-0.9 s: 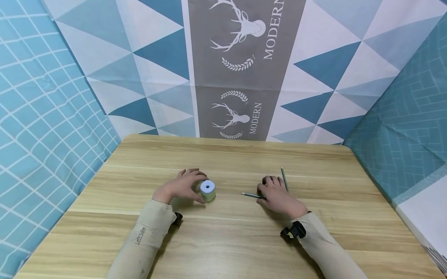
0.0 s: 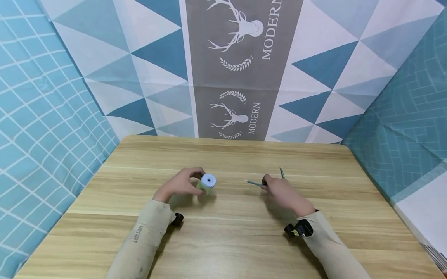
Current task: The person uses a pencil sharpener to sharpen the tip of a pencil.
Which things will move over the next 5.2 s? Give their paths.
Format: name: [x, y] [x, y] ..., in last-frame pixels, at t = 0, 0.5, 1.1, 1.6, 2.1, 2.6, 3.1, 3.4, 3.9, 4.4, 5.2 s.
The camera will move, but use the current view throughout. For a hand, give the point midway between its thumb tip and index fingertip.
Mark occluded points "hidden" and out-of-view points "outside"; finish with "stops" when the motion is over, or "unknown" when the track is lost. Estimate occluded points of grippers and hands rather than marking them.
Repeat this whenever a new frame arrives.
green and blue pencil sharpener: [207, 184] [213, 178] [225, 183] [227, 186] stops
dark green pencil: [261, 185] [264, 179] [263, 180] [254, 184] [254, 186] [252, 187] [252, 185] [251, 186] [251, 188] stops
left hand: [202, 188] [208, 180] [222, 181] [223, 182] [224, 182] stops
right hand: [260, 189] [265, 181] [263, 182] [256, 188] [254, 192] [249, 191] [248, 190] [246, 190] stops

